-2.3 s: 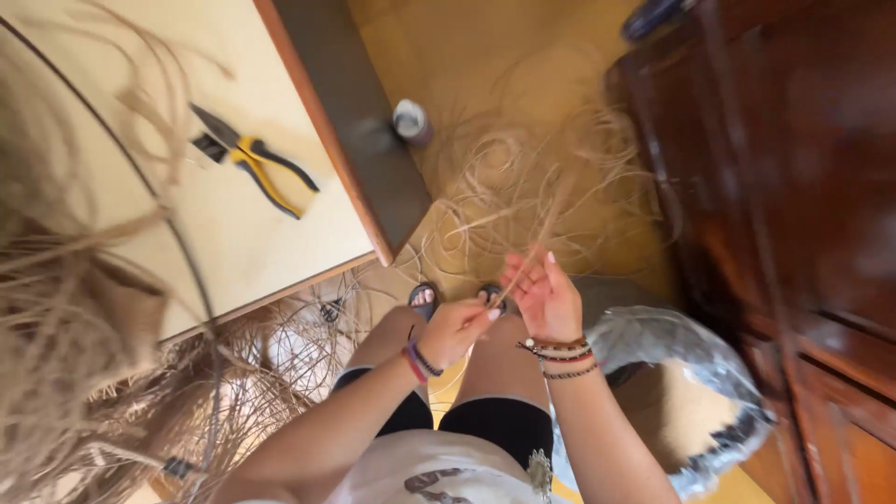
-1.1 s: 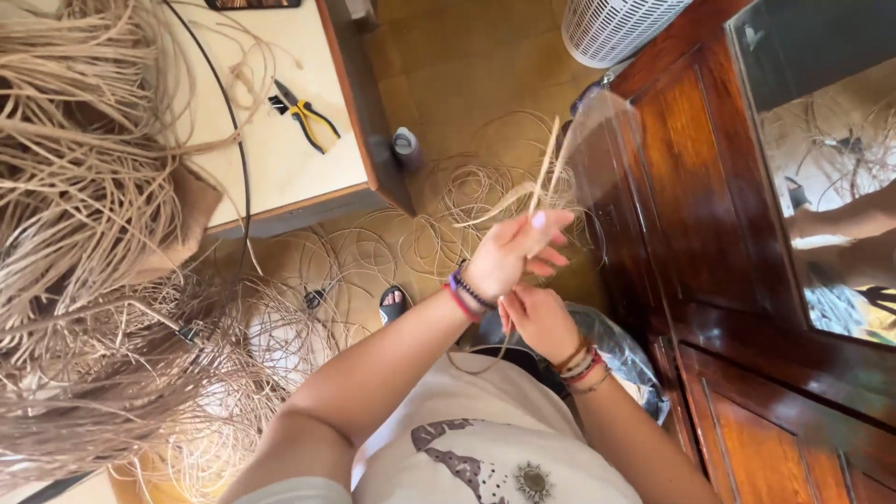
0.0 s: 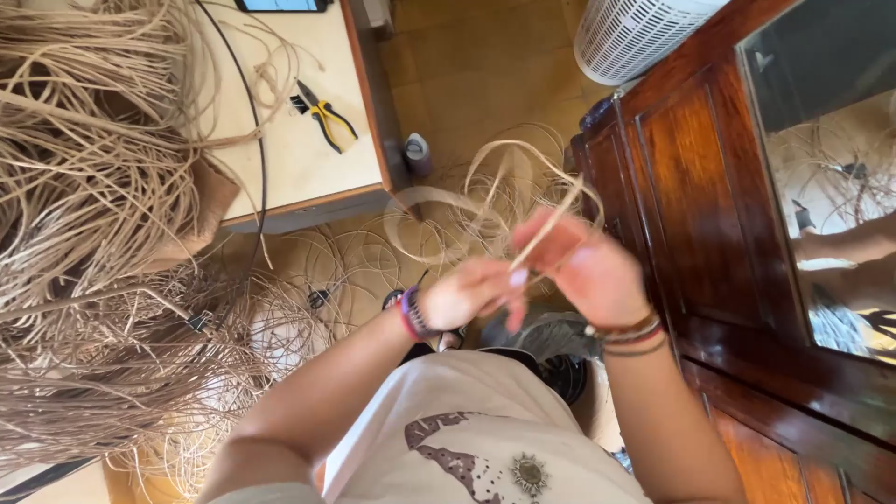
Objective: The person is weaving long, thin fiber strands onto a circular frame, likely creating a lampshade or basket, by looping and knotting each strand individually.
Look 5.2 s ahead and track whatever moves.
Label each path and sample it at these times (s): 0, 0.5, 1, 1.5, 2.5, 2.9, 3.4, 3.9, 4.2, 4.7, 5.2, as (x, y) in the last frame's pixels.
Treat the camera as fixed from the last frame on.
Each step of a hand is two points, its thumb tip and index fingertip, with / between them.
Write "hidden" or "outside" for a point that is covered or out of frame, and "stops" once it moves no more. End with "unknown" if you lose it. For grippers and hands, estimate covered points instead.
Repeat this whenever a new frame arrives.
long tan fiber strand: (549, 224) (542, 249) (534, 275) (515, 272) (531, 221) (540, 291) (494, 246) (517, 297) (490, 222) (492, 227) (490, 249)
left hand: (517, 271)/(517, 300) (510, 270)/(501, 302) (508, 315)/(485, 338) (486, 282)/(484, 306) (496, 247)/(512, 266) (475, 260)/(499, 249) (500, 251)/(533, 245) (518, 280)/(518, 219) (348, 248)/(349, 240) (400, 273)/(408, 256) (449, 276)/(452, 269)
right hand: (568, 242)/(526, 223) (565, 233)/(534, 217) (574, 237)/(537, 211) (572, 223)/(533, 205) (504, 296)/(511, 304) (560, 212)/(533, 236) (517, 274)/(498, 288) (524, 272)/(525, 278) (620, 228)/(607, 221) (577, 223)/(565, 216) (526, 244)/(517, 239)

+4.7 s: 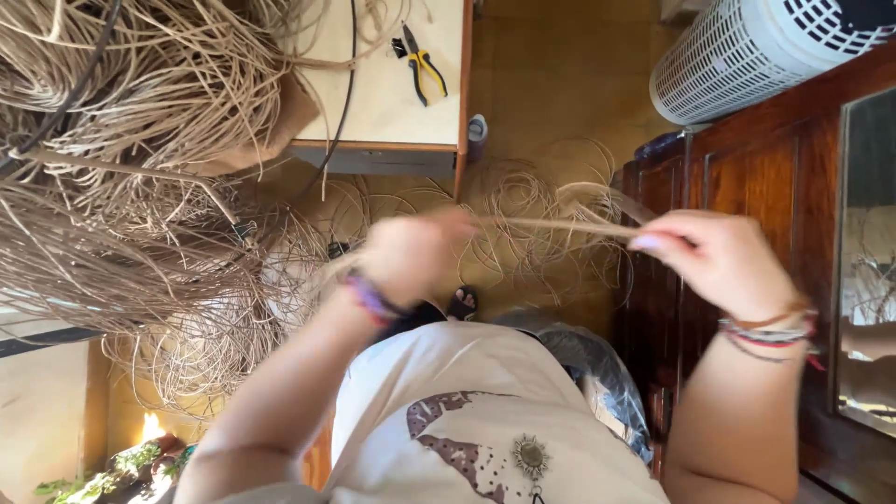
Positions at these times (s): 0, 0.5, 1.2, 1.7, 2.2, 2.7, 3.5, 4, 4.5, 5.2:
long tan fiber strand: (560, 225) (552, 246) (483, 227) (374, 246) (317, 286) (296, 297) (276, 291) (236, 317) (244, 281) (268, 248)
left hand: (454, 243)/(465, 229) (505, 260)/(505, 254) (351, 252)/(353, 249) (305, 307)/(306, 297) (318, 306)/(318, 305) (310, 307)/(299, 288) (239, 331)/(255, 324) (194, 389)/(228, 374) (257, 309)/(223, 283) (317, 257)/(277, 246)
right hand: (648, 246)/(637, 235) (591, 251)/(581, 244) (595, 216)/(582, 219) (432, 222)/(437, 233) (321, 281)/(338, 284) (295, 297)/(303, 294) (312, 262)/(327, 258) (275, 260)/(274, 268) (262, 261)/(247, 262) (245, 232)/(264, 229)

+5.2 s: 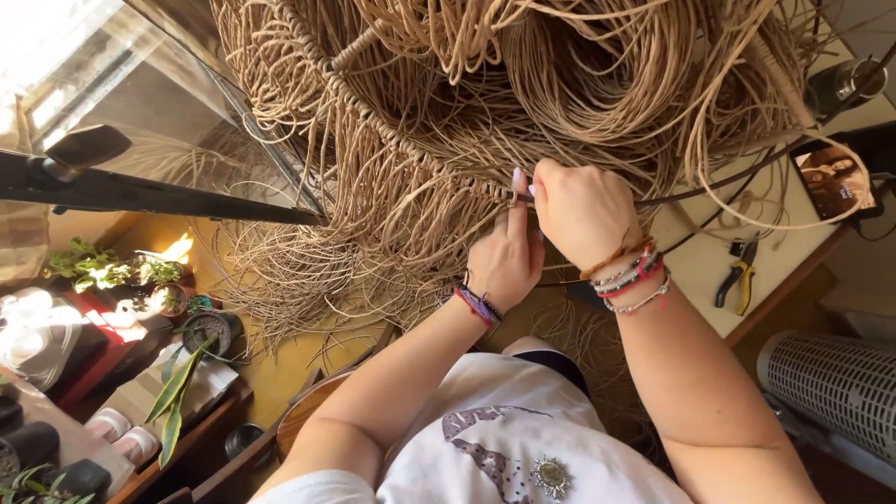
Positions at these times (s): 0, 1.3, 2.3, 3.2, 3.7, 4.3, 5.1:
long tan fiber strand: (524, 197) (546, 228) (525, 235) (532, 241) (544, 239) stops
left hand: (536, 238)/(519, 196) (542, 270)/(547, 241) (511, 228)/(513, 258) (533, 303)/(529, 322) (552, 244)/(562, 266) (544, 282)/(553, 285) (530, 336)/(522, 345)
right hand: (541, 179)/(549, 190) (562, 241)/(548, 239) (544, 222)/(539, 224) (546, 225)/(541, 229) (556, 228)/(551, 229) (561, 234)/(557, 235) (565, 235)/(563, 233)

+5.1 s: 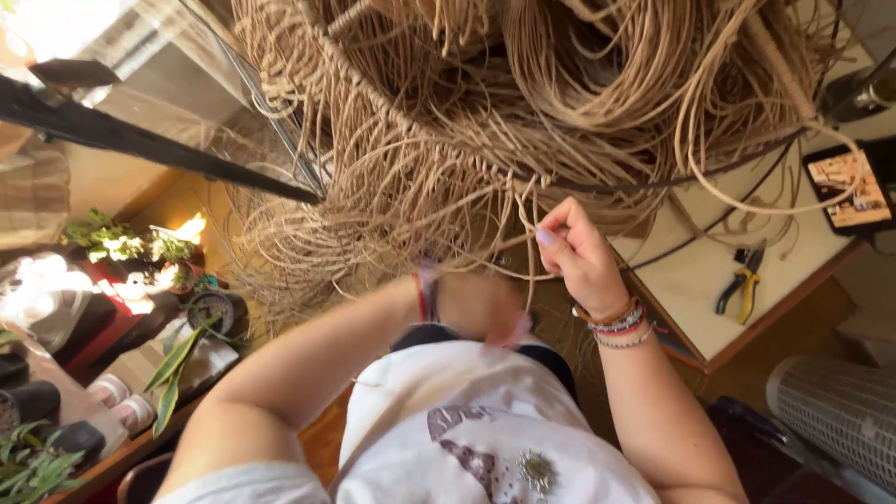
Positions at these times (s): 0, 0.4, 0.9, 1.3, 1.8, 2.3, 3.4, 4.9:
long tan fiber strand: (529, 238) (526, 241) (520, 239) (499, 241) (506, 232) (509, 226) (492, 221) hidden
left hand: (515, 335)/(508, 345) (495, 319)/(519, 329) (489, 324)/(496, 335) (478, 342)/(457, 354) (491, 187)/(514, 210) (439, 82)/(447, 141) (469, 232)/(477, 250) (604, 355)/(614, 348)
right hand: (545, 231)/(544, 230) (538, 235)/(538, 234) (532, 234)/(531, 232) (511, 229)/(508, 229) (525, 233)/(519, 221) (527, 249)/(507, 255) (511, 190)/(522, 185) (680, 392)/(690, 370)

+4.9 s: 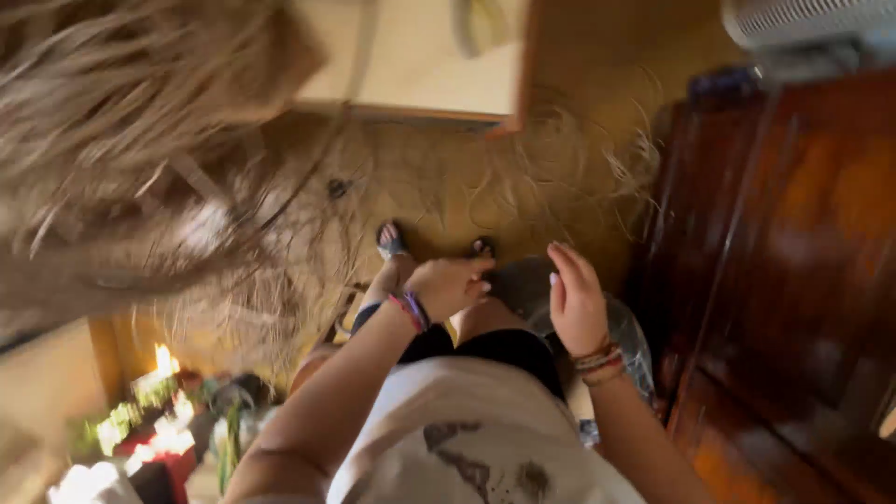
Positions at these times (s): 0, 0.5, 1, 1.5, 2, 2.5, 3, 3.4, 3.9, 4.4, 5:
long tan fiber strand: hidden hidden (468, 232) (501, 221) (502, 233) (645, 331) (618, 354) (624, 339) (666, 338) (697, 304) (720, 286)
left hand: (480, 286)/(490, 264) (524, 230)/(529, 219) (480, 247)/(477, 238) (519, 250)/(519, 246) (501, 245)/(505, 244) (550, 325)/(538, 327) (634, 276)/(632, 277) (634, 313)/(635, 319) (637, 404)/(618, 395) (701, 258)/(717, 271) (750, 324)/(745, 334)
right hand: (558, 273)/(548, 244) (526, 239)/(534, 217) (505, 241)/(500, 231) (522, 230)/(532, 225) (518, 232)/(504, 243) (677, 279)/(653, 270) (633, 393)/(620, 399) (666, 378)/(646, 380) (693, 340)/(680, 310) (722, 395)/(692, 394) (750, 394)/(720, 372)

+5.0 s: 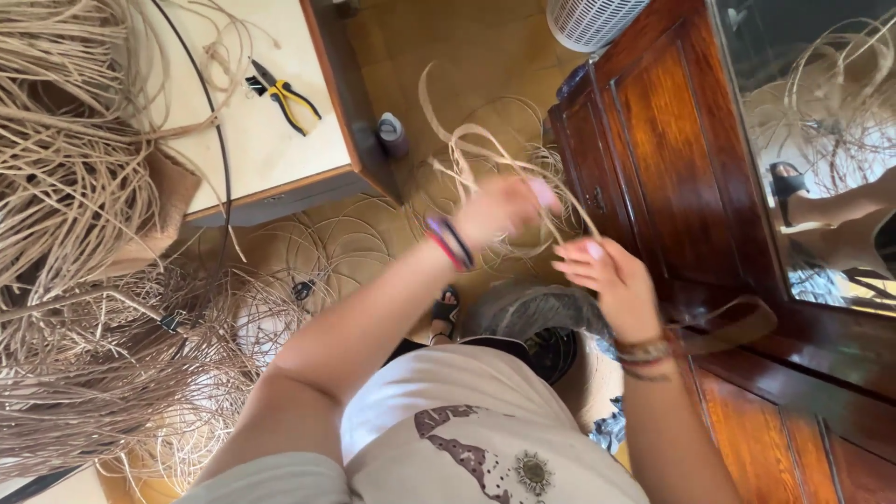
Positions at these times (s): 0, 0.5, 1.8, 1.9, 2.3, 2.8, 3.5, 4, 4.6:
long tan fiber strand: (511, 171) (496, 167) (503, 162) (500, 157) (505, 153) (501, 147) (497, 202) (511, 204) (510, 201)
left hand: (541, 186)/(549, 196) (582, 226)/(586, 230) (550, 176)/(548, 188) (545, 178)/(537, 205) (516, 117)/(506, 142) (496, 225)/(518, 207) (487, 215)/(485, 206) (482, 181)/(478, 175) (501, 213)/(498, 207)
right hand: (593, 245)/(571, 242) (596, 230)/(572, 232) (581, 256)/(560, 264) (578, 253)/(559, 260) (525, 262)/(527, 276) (511, 246)/(499, 253) (553, 254)/(544, 237) (575, 250)/(566, 247) (521, 219)/(512, 205)

